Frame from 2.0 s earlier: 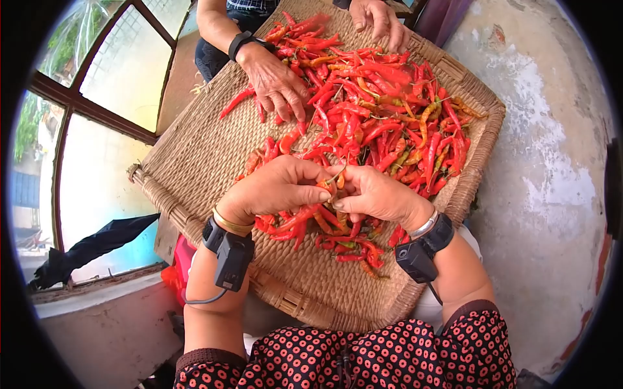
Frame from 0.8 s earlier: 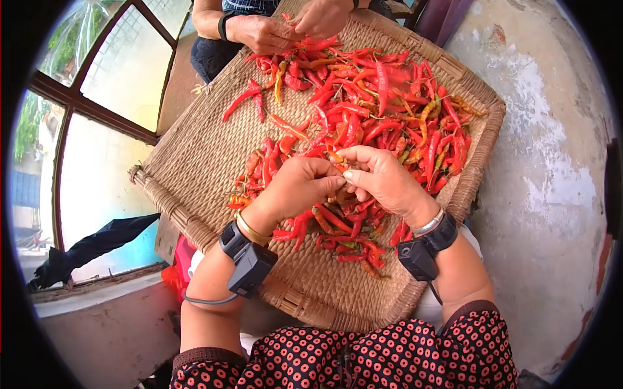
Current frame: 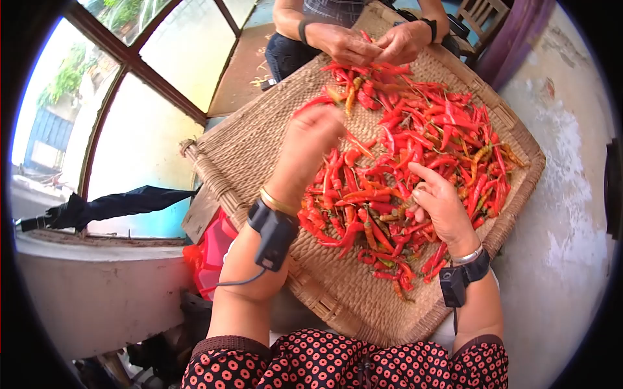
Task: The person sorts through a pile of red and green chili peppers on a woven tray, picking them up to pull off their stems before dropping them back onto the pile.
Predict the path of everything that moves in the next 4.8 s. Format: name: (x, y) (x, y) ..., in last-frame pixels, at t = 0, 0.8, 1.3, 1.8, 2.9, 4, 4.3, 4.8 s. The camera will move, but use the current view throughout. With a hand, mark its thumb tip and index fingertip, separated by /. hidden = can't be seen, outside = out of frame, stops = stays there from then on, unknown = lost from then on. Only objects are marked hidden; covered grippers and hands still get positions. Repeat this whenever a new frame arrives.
yellow-orange chili: hidden (362, 117) (352, 107) hidden hidden hidden hidden hidden
red chili: hidden hidden (381, 190) (353, 104) hidden hidden hidden hidden
wrinkled orange chili: hidden hidden (400, 194) (382, 190) (393, 192) stops
red chili: hidden hidden hidden hidden hidden (388, 176) (358, 128) hidden
left hand: (340, 115)/(345, 123) (351, 112)/(358, 117) (368, 205)/(370, 186) (352, 116)/(350, 116) (360, 202)/(356, 195) (382, 193)/(375, 188) (343, 119)/(336, 110) (392, 180)/(388, 167)
right hand: (414, 193)/(408, 167) (425, 178)/(414, 170) (403, 204)/(403, 191) (406, 208)/(404, 196) (424, 187)/(418, 178) (430, 177)/(421, 174) (463, 155)/(471, 140) (444, 161)/(454, 144)

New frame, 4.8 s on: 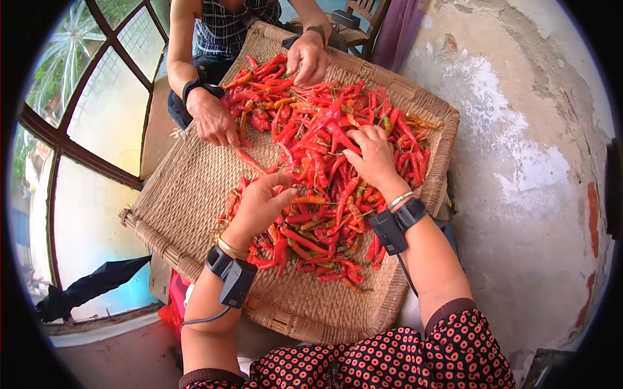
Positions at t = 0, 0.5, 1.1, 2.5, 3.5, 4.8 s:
handful of red chilies: (336, 131) (300, 159) (268, 194) hidden hidden hidden
plump red chili: hidden hidden hidden (299, 213) (285, 203) hidden
left hand: (295, 191)/(290, 180) (297, 177)/(279, 151) (252, 214)/(247, 201) (292, 220)/(305, 208) (273, 187)/(278, 190) (261, 204)/(274, 190)
right hand: (346, 154)/(350, 135) (319, 173)/(318, 160) (293, 240)/(283, 229) (313, 208)/(296, 194) (297, 219)/(288, 206) (304, 203)/(295, 203)

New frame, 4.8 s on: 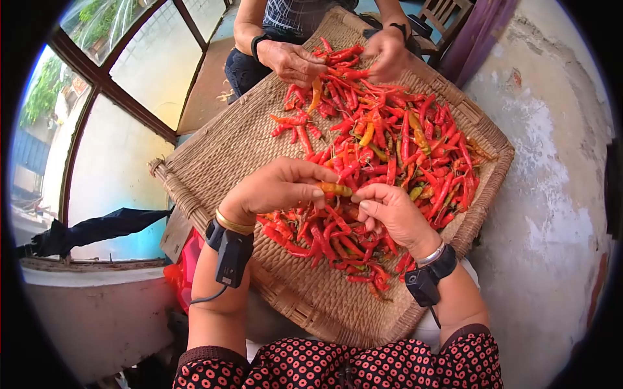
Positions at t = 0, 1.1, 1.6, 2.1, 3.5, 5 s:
yellow-orange chili: (335, 189) (287, 106) hidden hidden hidden hidden
long red chili: hidden (318, 182) (278, 113) hidden hidden hidden
red chili: hidden hidden (322, 174) (287, 116) hidden hidden
left hand: (324, 192)/(338, 180) (304, 177)/(300, 183) (329, 189)/(309, 181) (285, 121)/(292, 120) (338, 193)/(346, 165) (355, 181)/(359, 187)
right hand: (363, 201)/(352, 198) (369, 190)/(366, 185) (368, 192)/(365, 187) (365, 195)/(362, 191) (377, 196)/(380, 195) (378, 215)/(356, 181)

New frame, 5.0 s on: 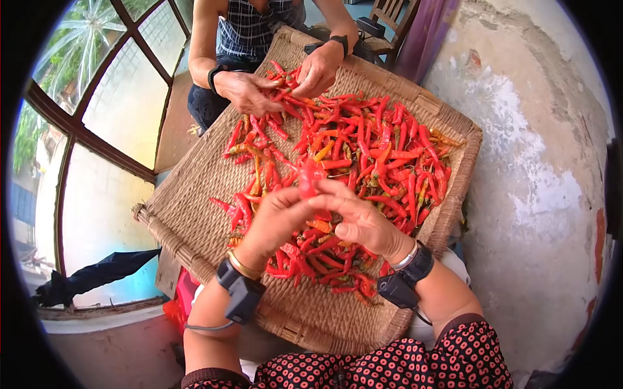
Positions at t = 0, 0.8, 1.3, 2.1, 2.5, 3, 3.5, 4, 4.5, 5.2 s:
long yellow chili: hidden (349, 232) (260, 128) (309, 90) hidden hidden hidden hidden hidden hidden
curved red chili: hidden hidden hidden hidden hidden (326, 194) (266, 142) hidden hidden hidden
long orange chili: hidden hidden hidden hidden hidden hidden hidden hidden (274, 163) (285, 148)
left hand: (313, 200)/(319, 204) (354, 248)/(350, 239) (262, 161)/(278, 160) (293, 180)/(294, 178) (313, 198)/(308, 177) (317, 207)/(322, 193) (289, 171)/(293, 166) (321, 215)/(325, 203) (264, 157)/(271, 149) (336, 225)/(336, 221)
right hand: (336, 229)/(312, 201) (344, 207)/(328, 201) (343, 191)/(340, 170) (343, 188)/(339, 181) (338, 216)/(327, 197) (341, 199)/(339, 190) (333, 207)/(334, 202) (328, 222)/(334, 216) (346, 214)/(351, 207) (340, 198)/(335, 199)

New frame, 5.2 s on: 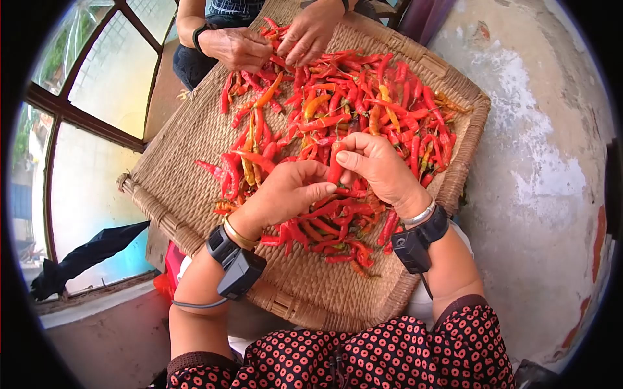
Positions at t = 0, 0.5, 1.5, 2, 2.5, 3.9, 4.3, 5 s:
red chili: (336, 162) (255, 110) hidden hidden hidden hidden hidden hidden
red chili: hidden hidden (320, 194) (319, 169) (262, 99) hidden hidden hidden
red-orange chili: hidden hidden hidden hidden hidden (277, 162) (262, 155) (220, 100)
red-orange chili: hidden hidden hidden hidden hidden (300, 218) (299, 221) (321, 205)
left hand: (332, 186)/(332, 181) (280, 132)/(283, 124) (312, 192)/(315, 182) (299, 179)/(299, 191) (223, 104)/(228, 89) (263, 161)/(264, 150) (243, 150)/(242, 142) (223, 119)/(224, 107)
right hand: (338, 155)/(332, 155) (329, 200)/(324, 183) (334, 208)/(337, 200) (349, 147)/(343, 141) (334, 164)/(329, 156) (310, 205)/(313, 200) (317, 202)/(315, 198) (321, 174)/(323, 183)

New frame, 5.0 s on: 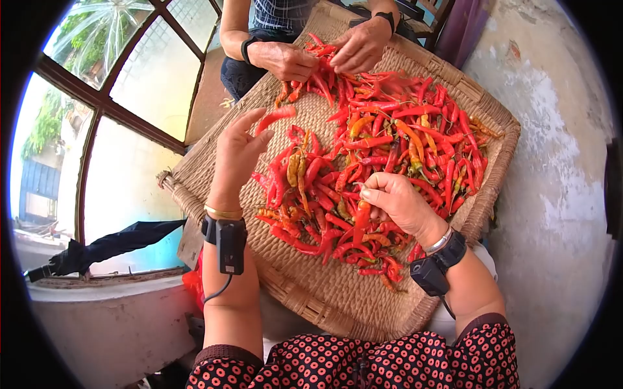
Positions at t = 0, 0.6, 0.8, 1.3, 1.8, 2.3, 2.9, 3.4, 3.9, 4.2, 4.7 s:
red-orange chili: (361, 220) (320, 140) (288, 125) (288, 125) hidden hidden hidden hidden hidden hidden hidden
long red chili: hidden hidden hidden (325, 178) (275, 110) (272, 145) (272, 145) (272, 145) (272, 145) (272, 145) hidden
yellow-green chili: hidden hidden hidden hidden hidden hidden hidden (305, 167) (292, 142) stops
slender yellow chili: hidden hidden hidden hidden hidden hidden hidden hidden hidden (335, 186) (285, 122)
left hand: (274, 133)/(275, 122) (319, 151)/(322, 157) (289, 132)/(286, 126) (316, 187)/(315, 173) (248, 119)/(257, 118) (308, 185)/(306, 164) (304, 181)/(298, 172) (307, 178)/(306, 164) (333, 189)/(318, 182) (330, 196)/(320, 189) (284, 132)/(286, 132)
right hand: (363, 191)/(365, 199) (386, 165)/(378, 165) (381, 170)/(372, 170) (368, 182)/(362, 182) (361, 192)/(357, 190) (361, 196)/(356, 196) (357, 199)/(354, 200) (358, 198)/(355, 199) (358, 198)/(355, 198) (360, 196)/(356, 192) (354, 209)/(353, 203)

